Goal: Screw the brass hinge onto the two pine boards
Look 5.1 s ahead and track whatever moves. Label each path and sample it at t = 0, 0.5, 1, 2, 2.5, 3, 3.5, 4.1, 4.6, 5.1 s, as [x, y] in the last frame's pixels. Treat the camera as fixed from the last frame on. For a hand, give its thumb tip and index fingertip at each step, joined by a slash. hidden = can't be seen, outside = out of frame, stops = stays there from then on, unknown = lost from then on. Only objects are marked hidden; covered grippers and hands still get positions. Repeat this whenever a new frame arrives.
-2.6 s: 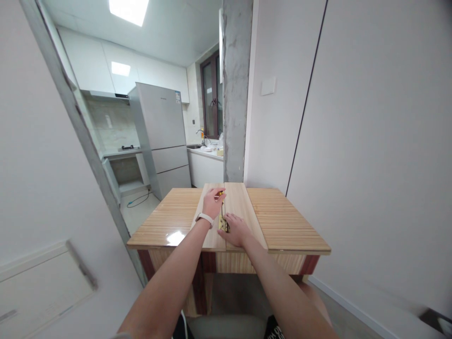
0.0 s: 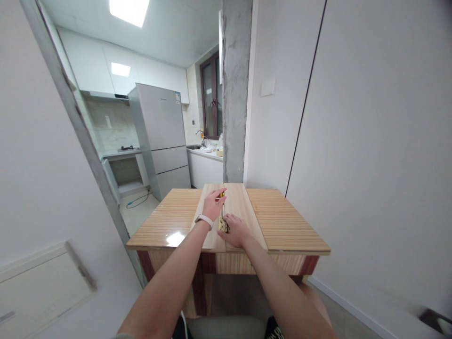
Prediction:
yellow and black screwdriver: [222, 204] [221, 205] [222, 204] [220, 203] [220, 203] [209, 215] stops
left hand: [224, 196]/[227, 189] [220, 196]/[223, 187] [224, 196]/[226, 189] [223, 199]/[226, 187] [224, 197]/[222, 191] [221, 213]/[222, 211] [222, 215]/[222, 217] stops

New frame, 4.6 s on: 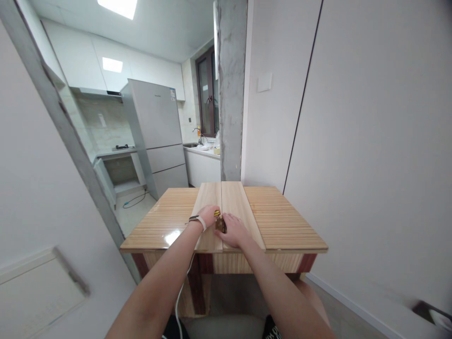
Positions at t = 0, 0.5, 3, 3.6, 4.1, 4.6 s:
yellow and black screwdriver: [207, 216] [206, 219] [220, 205] [236, 201] [235, 205] [233, 205]
right hand: [216, 232]/[221, 215] [216, 232]/[221, 215] [220, 206]/[217, 205] [238, 195]/[238, 195] [235, 200]/[235, 199] [235, 199]/[235, 198]

